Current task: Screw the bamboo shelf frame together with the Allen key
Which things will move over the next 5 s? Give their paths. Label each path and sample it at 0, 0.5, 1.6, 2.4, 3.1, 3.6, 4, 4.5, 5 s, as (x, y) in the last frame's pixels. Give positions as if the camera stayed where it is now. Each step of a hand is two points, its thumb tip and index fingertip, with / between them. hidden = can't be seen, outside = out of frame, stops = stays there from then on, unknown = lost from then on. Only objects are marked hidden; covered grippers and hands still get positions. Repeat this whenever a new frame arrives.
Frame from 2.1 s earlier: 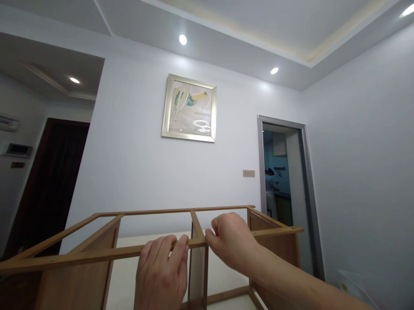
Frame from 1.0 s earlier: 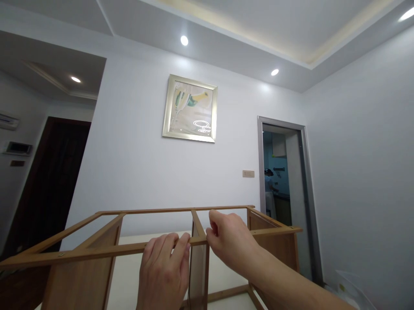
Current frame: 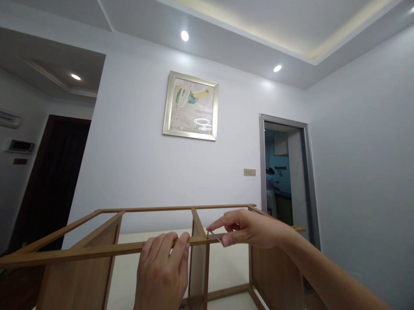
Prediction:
bamboo shelf frame: (198, 261) (197, 262) (197, 264) (197, 264) (178, 270) (171, 272) (169, 280) (166, 265) (159, 263)
silver Allen key: (214, 235) (211, 237) (208, 237) hidden hidden hidden (282, 225) (282, 250) (291, 255)
left hand: (182, 243)/(190, 234) (181, 244)/(189, 234) (180, 245)/(187, 236) (182, 246)/(188, 236) (159, 233)/(161, 229) (158, 223)/(156, 223) (265, 260)/(259, 246) (273, 267)/(258, 266) (276, 270)/(256, 266)
right hand: (219, 244)/(207, 232) (212, 244)/(205, 233) (210, 248)/(200, 235) (219, 217)/(209, 217) (259, 228)/(254, 224) (253, 240)/(247, 244) (278, 227)/(271, 230) (284, 248)/(279, 246) (290, 251)/(288, 251)

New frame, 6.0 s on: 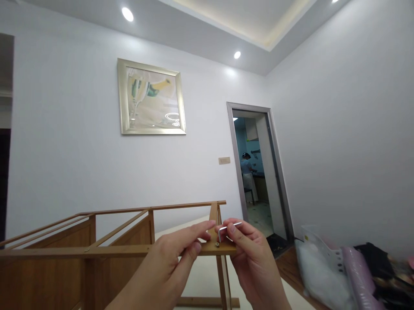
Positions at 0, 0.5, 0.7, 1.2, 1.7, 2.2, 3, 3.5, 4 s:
bamboo shelf frame: (123, 271) (116, 276) (118, 274) (118, 274) (120, 273) (122, 274) (118, 275) (113, 277) (110, 277)
silver Allen key: (229, 226) (224, 229) (225, 228) (224, 229) (225, 229) (218, 232) stops
left hand: (200, 242)/(215, 223) (200, 246)/(218, 223) (200, 246)/(218, 225) (206, 240)/(213, 237) (219, 233)/(219, 243) (219, 233)/(217, 255) (212, 244)/(215, 263) (204, 245)/(217, 252) (215, 266)/(206, 238)
right hand: (228, 224)/(224, 224) (226, 225)/(222, 224) (225, 226)/(222, 225) (224, 227)/(221, 225) (224, 229)/(222, 227) (221, 228)/(219, 230) (216, 231)/(215, 230) (217, 231)/(218, 231) (218, 231)/(222, 232)

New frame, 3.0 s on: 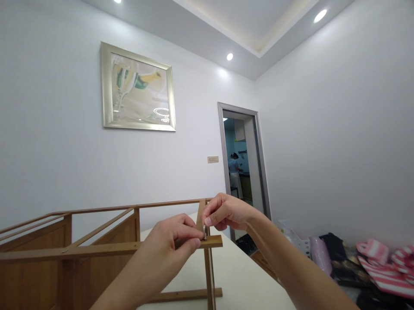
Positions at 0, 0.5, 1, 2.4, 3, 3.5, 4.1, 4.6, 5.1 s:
bamboo shelf frame: (107, 270) (100, 273) (96, 274) stops
silver Allen key: (206, 229) (205, 227) (205, 227) (215, 228) (208, 239) stops
left hand: (201, 237)/(203, 253) (194, 238)/(205, 243) (203, 257)/(195, 232) (203, 254)/(193, 236) stops
right hand: (205, 225)/(204, 224) (206, 225)/(206, 224) (207, 224)/(211, 226) (228, 226)/(220, 225) (221, 246)/(208, 237) (219, 249)/(208, 239) stops

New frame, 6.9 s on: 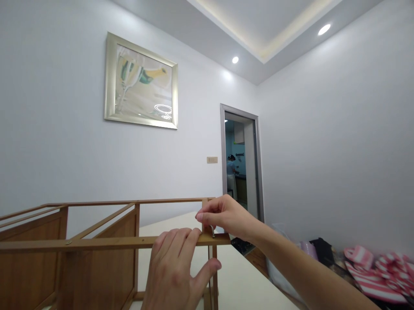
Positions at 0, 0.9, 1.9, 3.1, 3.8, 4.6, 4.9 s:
silver Allen key: (210, 226) (216, 223) (223, 233) (210, 228) (217, 223) (223, 228) (224, 229)
right hand: (195, 218)/(197, 224) (214, 210)/(214, 220) (234, 242)/(229, 247) (199, 221)/(195, 224) (219, 218)/(218, 223) (241, 229)/(232, 232) (242, 230)/(236, 237)

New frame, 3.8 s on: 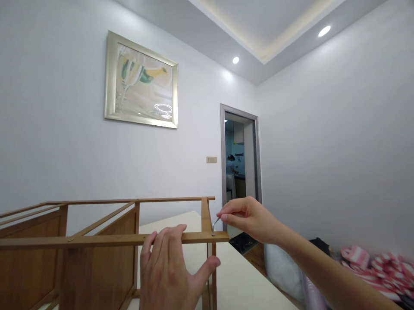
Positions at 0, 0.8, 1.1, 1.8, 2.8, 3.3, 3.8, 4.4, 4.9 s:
bamboo shelf frame: (104, 267) (105, 267) (106, 266) (105, 266) (103, 267) (104, 268) (104, 269) (102, 273) (98, 279)
silver Allen key: (216, 221) (222, 226) (223, 227) (222, 229) hidden hidden hidden hidden hidden
right hand: (219, 216)/(217, 221) (240, 227)/(231, 230) (241, 228)/(235, 234) (242, 232)/(233, 238) (188, 245)/(191, 228) (187, 229)/(190, 224) (190, 222)/(194, 228) (192, 222)/(192, 230) (193, 222)/(194, 229)

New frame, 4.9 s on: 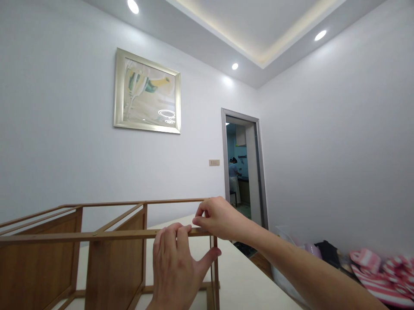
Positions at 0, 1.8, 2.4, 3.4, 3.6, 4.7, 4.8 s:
bamboo shelf frame: (120, 264) (122, 278) (154, 277) (157, 276) (158, 277) (162, 289) (162, 289)
left hand: (214, 245)/(190, 227) outside outside outside outside outside outside
right hand: (196, 219)/(197, 226) outside (241, 293)/(242, 301) (255, 277)/(256, 277) (259, 275)/(260, 273) (260, 250)/(260, 256) (259, 249)/(260, 257)

